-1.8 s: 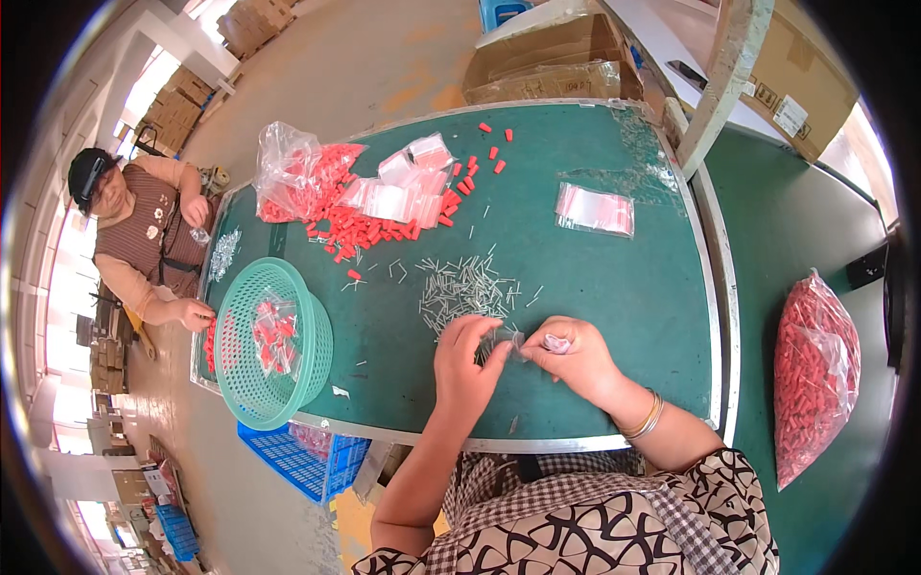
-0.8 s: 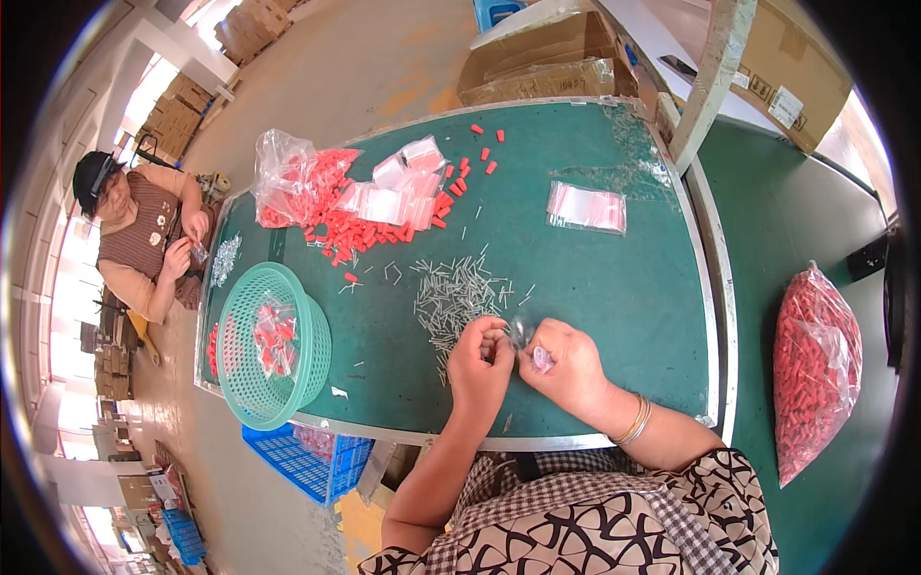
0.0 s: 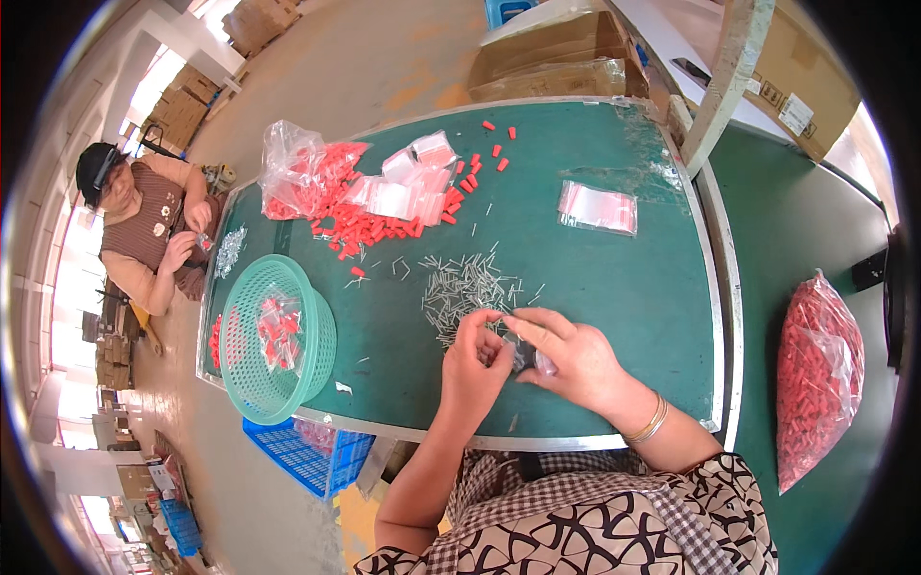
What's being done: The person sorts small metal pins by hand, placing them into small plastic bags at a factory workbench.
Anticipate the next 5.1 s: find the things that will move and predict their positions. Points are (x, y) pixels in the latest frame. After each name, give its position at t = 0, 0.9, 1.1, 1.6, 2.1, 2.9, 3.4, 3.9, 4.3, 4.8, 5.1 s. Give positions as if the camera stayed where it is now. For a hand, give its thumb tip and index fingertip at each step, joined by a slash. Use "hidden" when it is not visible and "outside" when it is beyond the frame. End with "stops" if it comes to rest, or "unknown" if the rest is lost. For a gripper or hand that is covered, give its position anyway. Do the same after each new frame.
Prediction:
bunch of folded zip bags: (545, 362) (541, 360) (542, 358) (550, 346) (548, 349) (546, 354) (548, 349) stops
small red plastic caps: hidden hidden hidden hidden hidden hidden (356, 249) (502, 331) (507, 341) (514, 353) (514, 352)
left hand: (503, 345)/(492, 315) (422, 267)/(426, 262) (422, 266)/(423, 265) (486, 333)/(483, 326) (378, 286)/(375, 276) (351, 245)/(344, 245) (357, 253)/(351, 254) (502, 340)/(502, 322) (504, 351)/(500, 330) (490, 346)/(492, 340) (503, 348)/(500, 339)
right hand: (528, 367)/(522, 327) (519, 383)/(512, 342) (519, 385)/(513, 342) (520, 373)/(518, 330) (520, 374)/(516, 332) (520, 378)/(516, 338) (521, 372)/(516, 332) (519, 370)/(516, 329) (518, 370)/(516, 325) (528, 347)/(524, 341) (529, 346)/(525, 344)

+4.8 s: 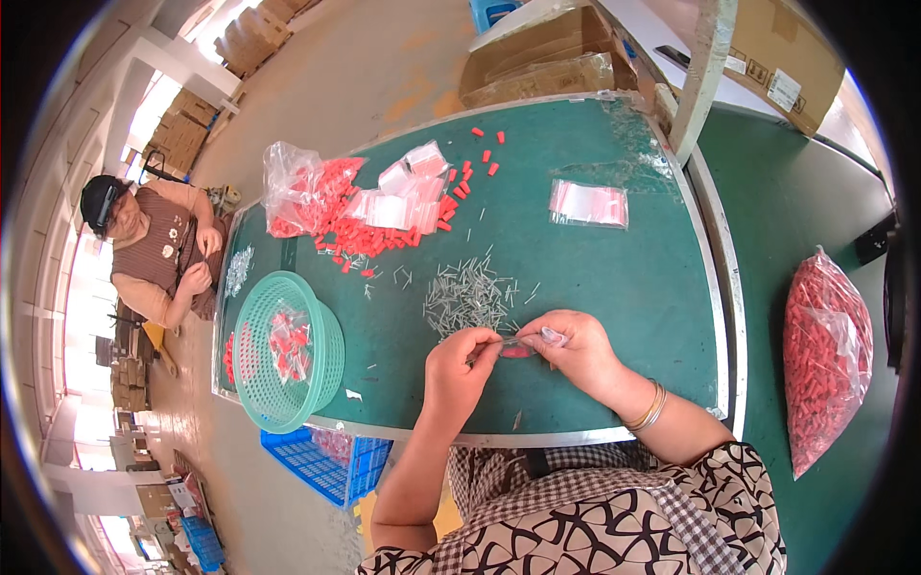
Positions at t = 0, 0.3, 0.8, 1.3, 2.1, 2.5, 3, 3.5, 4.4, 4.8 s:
small clear zip bag: (514, 348) (511, 347) (506, 347) (286, 353) hidden hidden hidden hidden hidden hidden
bunch of folded zip bags: (553, 336) (549, 341) (546, 338) (572, 319) (556, 328) (556, 333) (557, 352) (568, 330) (560, 310) (572, 304)
small clear zip bag: hidden hidden hidden hidden (533, 339) (525, 328) (507, 374) (495, 365) (552, 366) (543, 356)
small clear zip bag: hidden hidden hidden hidden hidden (553, 385) (550, 389) (555, 354) hidden hidden
small red plastic caps: (515, 352) (516, 351) (510, 353) (286, 356) hidden hidden hidden hidden hidden hidden
left hand: (492, 347)/(493, 341) (504, 347)/(501, 339) (486, 351)/(482, 348) (302, 373)/(301, 365) (519, 337)/(519, 336) (506, 337)/(506, 335) (492, 380)/(494, 377) (482, 371)/(485, 367) (539, 383)/(539, 377) (527, 362)/(526, 359)
right hand: (528, 345)/(525, 339) (530, 344)/(526, 342) (531, 338)/(526, 343) (542, 330)/(532, 328) (539, 324)/(514, 313) (543, 314)/(523, 313) (535, 381)/(533, 336) (552, 351)/(553, 345) (541, 309)/(529, 321) (547, 305)/(540, 312)

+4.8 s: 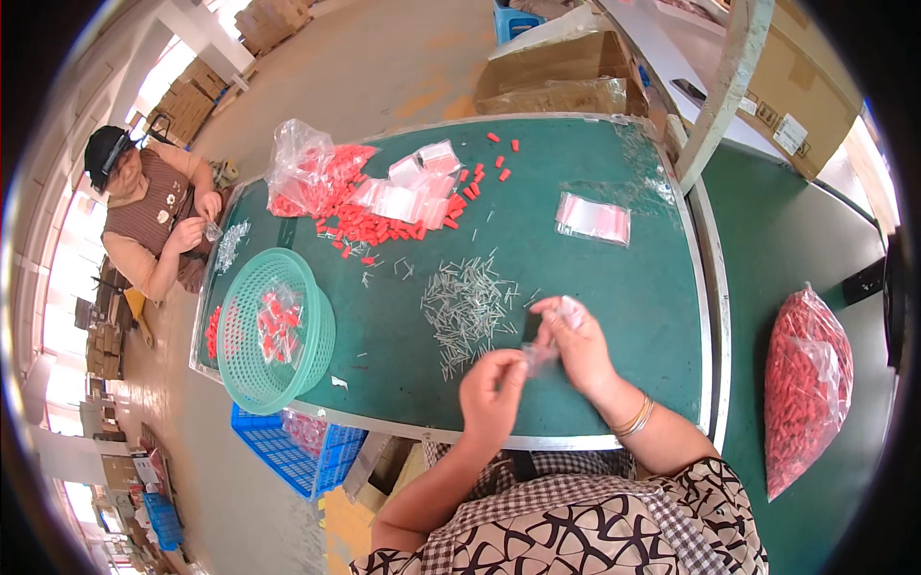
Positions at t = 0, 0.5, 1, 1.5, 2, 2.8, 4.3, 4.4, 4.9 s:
bunch of folded zip bags: (570, 312) (551, 351) (548, 345) (546, 347) (544, 350) (545, 348) (537, 361) stops
small clear zip bag: (537, 359) (501, 343) (510, 344) (509, 353) (515, 358) (506, 364) (515, 335) (519, 337) (521, 341)
left hand: (521, 364)/(520, 361) (487, 350)/(487, 349) (495, 350)/(493, 337) (497, 352)/(493, 348) (504, 352)/(504, 345) (498, 352)/(499, 347) (506, 343)/(505, 344) stops
right hand: (546, 310)/(538, 316) (520, 351)/(520, 351) (520, 349)/(518, 347) (523, 347)/(520, 353) (521, 358)/(519, 360) (521, 361)/(521, 366) (521, 363)/(534, 356) stops

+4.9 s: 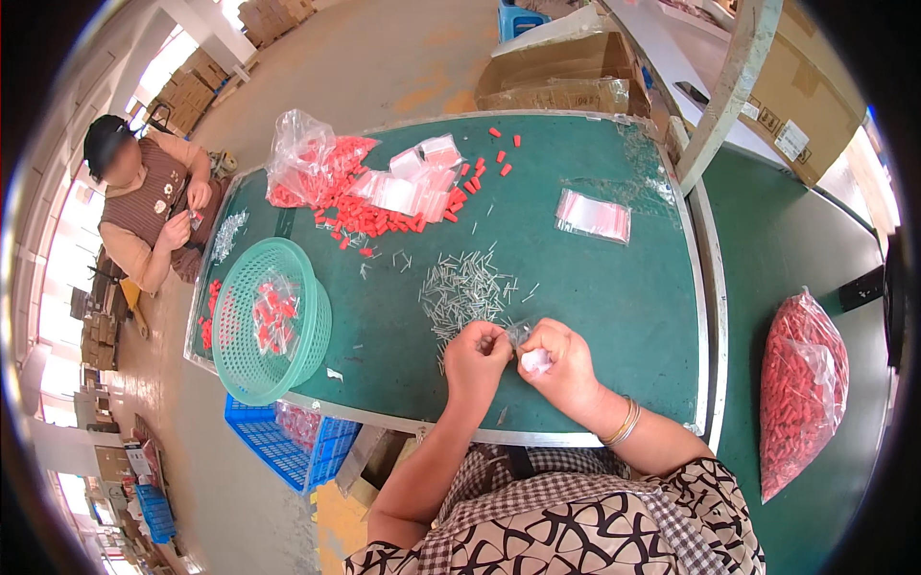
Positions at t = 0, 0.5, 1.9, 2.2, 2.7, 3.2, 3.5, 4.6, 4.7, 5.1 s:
bunch of folded zip bags: (537, 361) (529, 362) (534, 349) (536, 347) stops
small clear zip bag: (518, 335) (514, 343) (517, 349) (517, 348) (519, 347) (518, 353) (518, 353) (529, 372) (530, 372) (526, 360)
pinch of small metal pins: hidden hidden hidden hidden (502, 335) (516, 349) (519, 356) (527, 381) (528, 381) hidden
left hand: (503, 337)/(503, 335) (502, 336)/(497, 323) (422, 294)/(417, 289) (413, 288)/(410, 284) (495, 341)/(494, 334) (517, 355)/(517, 344) (509, 359)/(514, 344) (507, 363)/(508, 355) (508, 363)/(509, 355) (510, 372)/(513, 358)
right hand: (520, 361)/(532, 352) (525, 363)/(516, 329) (513, 372)/(512, 341) (514, 371)/(512, 340) (511, 371)/(511, 340) (513, 368)/(512, 340) (511, 369)/(509, 342) (544, 371)/(505, 355) (543, 371)/(505, 357) (519, 385)/(506, 354)

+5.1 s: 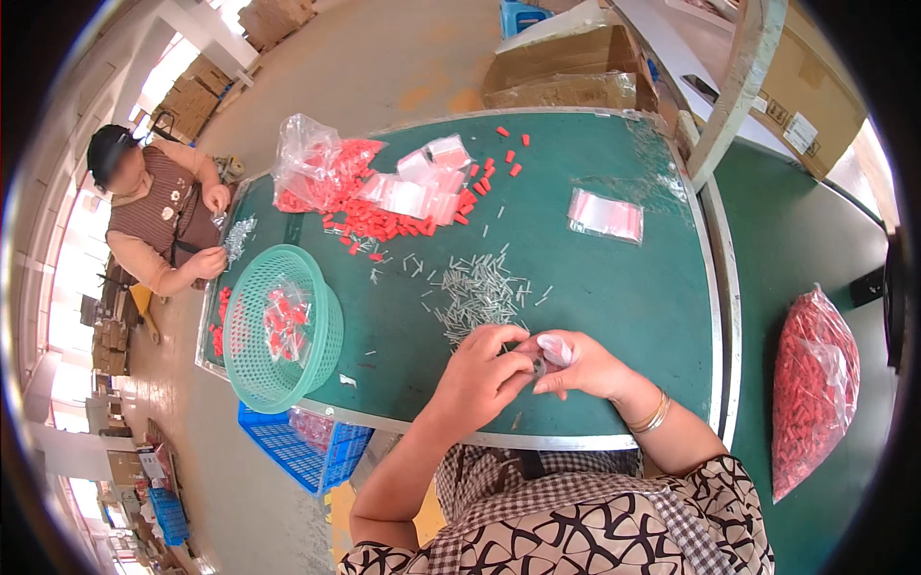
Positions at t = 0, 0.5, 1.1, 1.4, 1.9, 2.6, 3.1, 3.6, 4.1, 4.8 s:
bunch of folded zip bags: (555, 349) (559, 344) (561, 344) (566, 333) (558, 342) (567, 334) (556, 345) (564, 335) (566, 338) (572, 339)
small clear zip bag: (541, 365) (540, 355) (543, 355) (547, 343) (541, 352) (535, 350) stops
small red plastic caps: hidden hidden hidden (474, 282) (529, 339) (536, 356) stops
left hand: (525, 378)/(528, 364) (372, 258)/(370, 251) (388, 238)/(384, 229) (458, 287)/(462, 277) (534, 350)/(534, 332) (514, 348)/(512, 341) (520, 349)/(519, 343) (507, 348)/(505, 341) (518, 349)/(516, 342) (517, 349)/(513, 344)
right hand: (534, 390)/(521, 359) (535, 381)/(523, 345) (538, 381)/(525, 343) (536, 370)/(529, 327) (532, 373)/(524, 334) (544, 338)/(538, 331) (548, 353)/(540, 342) (541, 346)/(538, 346) stops

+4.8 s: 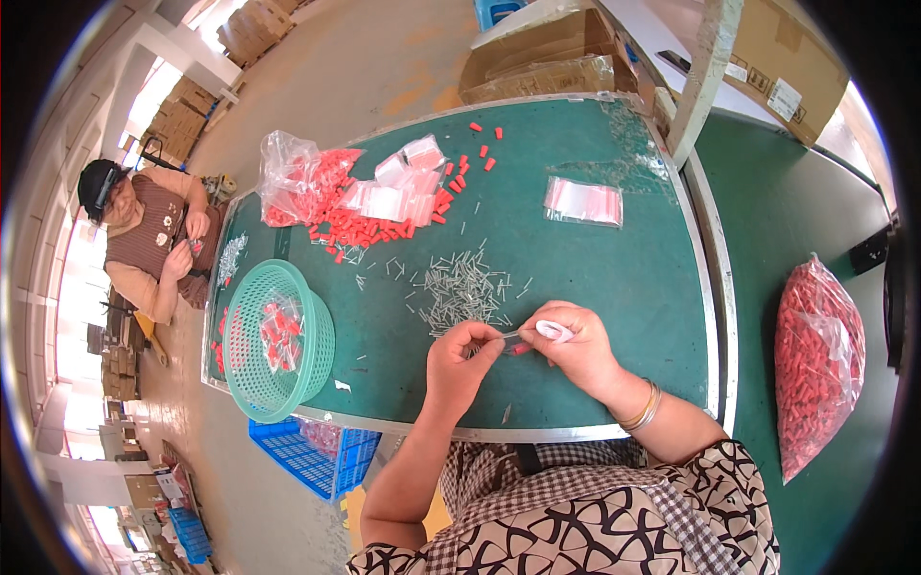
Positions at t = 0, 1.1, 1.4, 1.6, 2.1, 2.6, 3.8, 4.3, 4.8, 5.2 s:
bunch of folded zip bags: (554, 331) (531, 337) (536, 342) (553, 329) (557, 326) (573, 303) (548, 337) stops
small clear zip bag: hidden hidden hidden hidden hidden (530, 339) (513, 362) (512, 355) (506, 355) (510, 362)
left hand: (501, 344)/(496, 340) (468, 355)/(464, 339) (519, 346)/(524, 335) (510, 349)/(506, 340) (521, 349)/(518, 346) (504, 343)/(501, 341) (500, 344)/(501, 342) (506, 341)/(509, 338) (497, 342)/(498, 337) (505, 346)/(506, 341)
right hand: (527, 338)/(523, 337) (512, 363)/(498, 341) (520, 354)/(516, 356) (545, 302)/(533, 311) (550, 299)/(535, 304) (559, 292)/(549, 295) (521, 344)/(521, 344) (517, 350)/(534, 353) (521, 344)/(518, 349) (520, 347)/(526, 351)

